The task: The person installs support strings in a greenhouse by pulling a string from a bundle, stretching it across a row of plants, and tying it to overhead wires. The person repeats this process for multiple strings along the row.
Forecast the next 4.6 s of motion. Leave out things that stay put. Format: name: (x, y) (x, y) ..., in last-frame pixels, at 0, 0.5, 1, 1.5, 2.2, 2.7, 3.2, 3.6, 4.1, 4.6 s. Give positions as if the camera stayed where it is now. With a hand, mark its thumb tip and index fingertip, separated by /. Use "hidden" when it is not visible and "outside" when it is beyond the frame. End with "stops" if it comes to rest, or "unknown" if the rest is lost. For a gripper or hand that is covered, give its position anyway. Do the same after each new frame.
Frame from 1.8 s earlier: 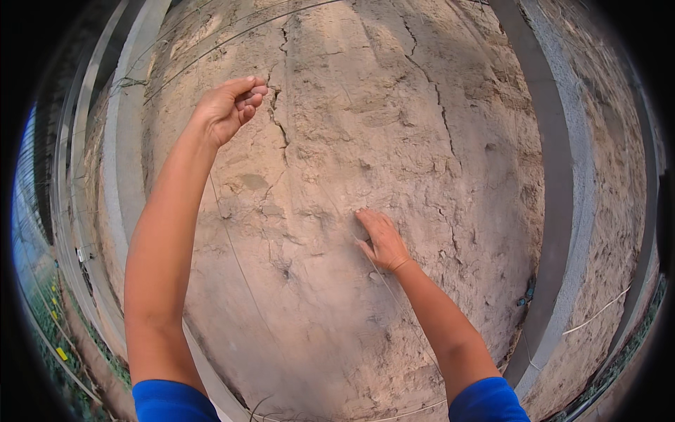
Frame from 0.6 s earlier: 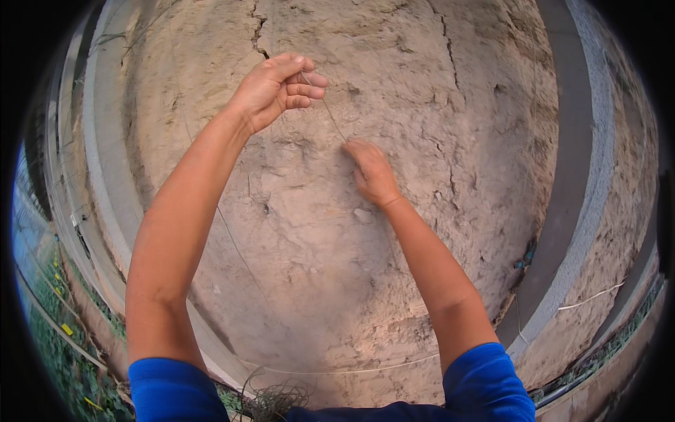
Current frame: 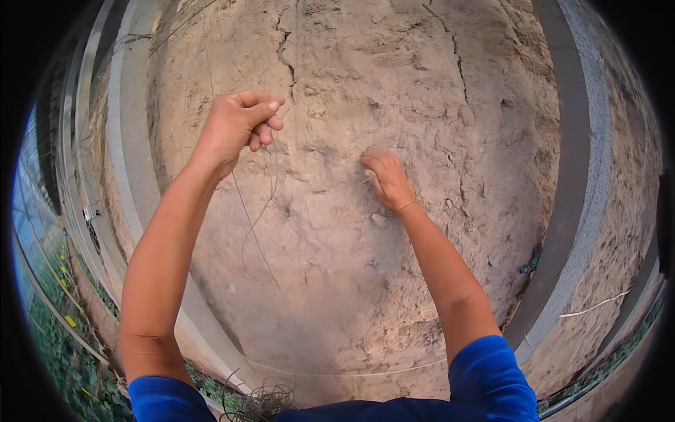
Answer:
thin grey-green string: (272, 190) (338, 197) (211, 225) (335, 0) (314, 88) (319, 95) (347, 150) (371, 171) (373, 162) (369, 165)
bundle of strings: (266, 402) hidden hidden hidden hidden hidden (298, 381) (292, 399) (291, 399) (301, 377)
left hand: (261, 111)/(268, 110) (311, 220)/(305, 226) unknown

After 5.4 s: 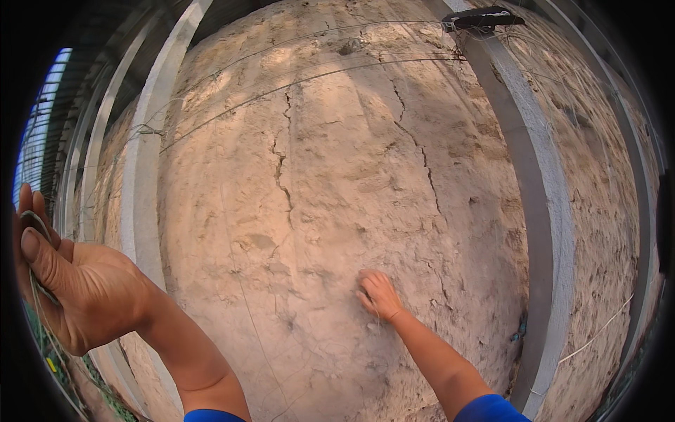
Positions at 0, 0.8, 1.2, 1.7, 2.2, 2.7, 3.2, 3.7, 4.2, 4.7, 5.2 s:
thin grey-green string: (200, 332) (307, 197) (339, 183) (336, 177) (332, 176) (353, 207) (363, 267) (346, 403) outside outside outside
right hand: (358, 294)/(361, 283) (354, 297)/(359, 286) (353, 296)/(358, 288) (353, 295)/(356, 290) (354, 295)/(354, 289) (358, 290)/(361, 285) (355, 302)/(354, 288) outside/(327, 399) outside outside outside

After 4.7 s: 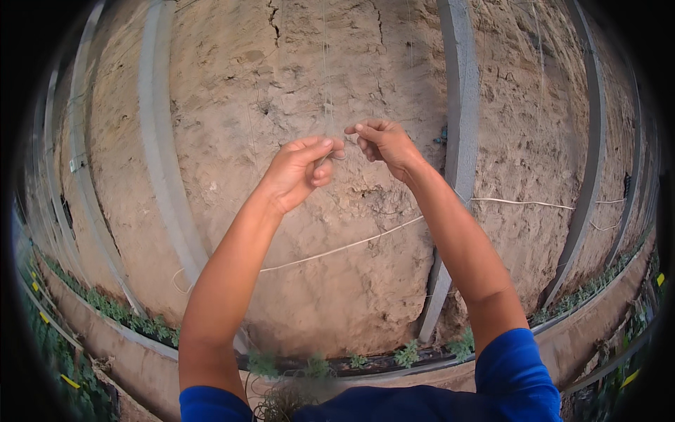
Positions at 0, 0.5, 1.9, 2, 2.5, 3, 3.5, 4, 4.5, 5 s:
thin grey-green string: (340, 137) (330, 168) (339, 123) (339, 122) (342, 118) (363, 110) (361, 97) (358, 95) (362, 101) (367, 108)
bundle of strings: (281, 404) (301, 405) (323, 389) (325, 386) (335, 369) (376, 382) (390, 381) (389, 384) (386, 386) (379, 395)
left hand: (328, 140)/(337, 146) (308, 185)/(316, 192) (318, 184)/(319, 167) (308, 159)/(306, 140) (343, 137)/(345, 131) (363, 119)/(363, 118) (353, 104)/(349, 104) (354, 113)/(350, 112) (356, 114)/(350, 114) (352, 131)/(349, 129)
right hand: (351, 129)/(346, 138) (346, 142)/(347, 149) (335, 129)/(336, 129) (336, 129)/(337, 128) (338, 123)/(339, 125) (353, 115)/(353, 118) (360, 106)/(361, 109) (360, 101)/(359, 103) (361, 106)/(357, 109) (358, 122)/(356, 127)

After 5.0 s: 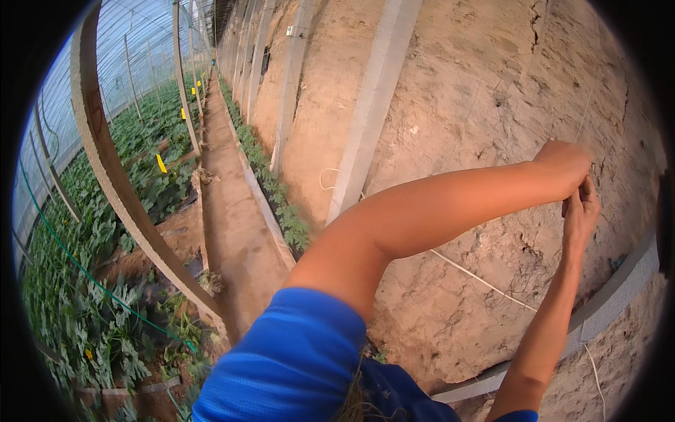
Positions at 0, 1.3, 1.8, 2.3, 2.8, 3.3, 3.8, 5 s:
thin grey-green string: (586, 171) (517, 211) (538, 180) hidden hidden hidden hidden hidden
bundle of strings: (353, 401) hidden hidden hidden hidden hidden (187, 317) hidden
left hand: (563, 181)/(562, 176) (524, 196)/(525, 200) (432, 307)/(437, 308) (392, 325)/(398, 328) (377, 325)/(382, 328) (364, 334)/(371, 333) (334, 340)/(335, 342) (274, 367)/(273, 366)
right hand: (572, 177)/(568, 180) (489, 240)/(489, 232) (521, 208)/(505, 198) (584, 243)/(581, 238) (533, 261)/(527, 256) (467, 237)/(468, 235) (497, 290)/(491, 288) (421, 362)/(416, 359)

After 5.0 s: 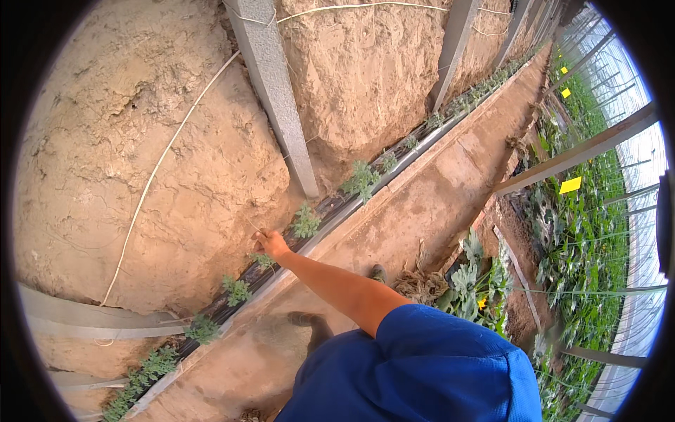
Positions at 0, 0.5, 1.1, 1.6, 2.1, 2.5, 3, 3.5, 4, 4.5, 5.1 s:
bundle of strings: hidden hidden (362, 308) (435, 368) hidden hidden hidden hidden hidden (477, 151) (531, 60)
left hand: (296, 383)/(296, 382) (315, 334)/(311, 332) (406, 200)/(404, 199) (405, 255)/(399, 254) (453, 237)/(446, 237) (452, 227)/(445, 226) (456, 215)/(449, 213) (480, 187)/(474, 186) (491, 176)/(486, 176) (488, 163)/(483, 163) (535, 63)/(533, 49)
right hand: (254, 235)/(251, 240) (404, 223)/(406, 219) (418, 179)/(418, 180) (409, 78)/(404, 79) outside (419, 131)/(416, 132) (450, 162)/(436, 148) (464, 16)/(461, 14) (444, 4)/(437, 2) outside (462, 88)/(461, 93)

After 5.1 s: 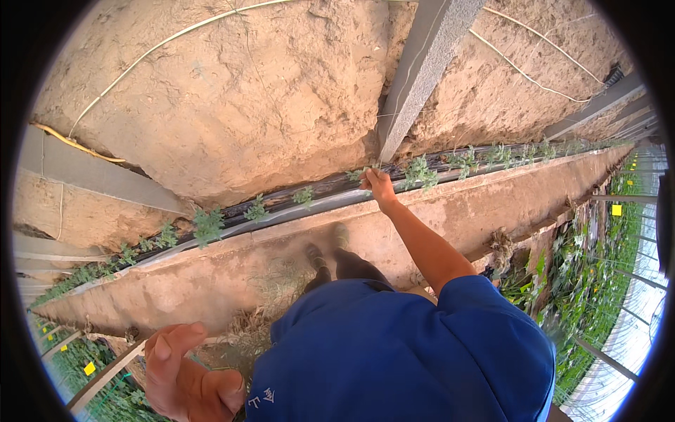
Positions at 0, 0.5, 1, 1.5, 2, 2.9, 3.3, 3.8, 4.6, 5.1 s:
bundle of strings: (253, 338) (423, 405) (568, 355) (463, 260) hidden hidden hidden hidden (545, 190) (547, 199)
thin grey-green string: hidden hidden hidden hidden hidden (552, 2) hidden outside (527, 51) (563, 102)
left hand: (217, 365)/(165, 355) outside (556, 306)/(588, 300) (516, 247)/(523, 237) (536, 188)/(536, 177) (540, 187)/(533, 177) (515, 195)/(507, 188) (525, 148)/(522, 135) (554, 193)/(549, 187) (556, 201)/(553, 195)
right hand: (366, 168)/(361, 177) (355, 223)/(363, 207) (461, 267)/(462, 268) (487, 252)/(483, 253) (507, 188)/(503, 189) (552, 10)/(546, 4) outside (488, 148)/(482, 150) outside (544, 119)/(538, 120)

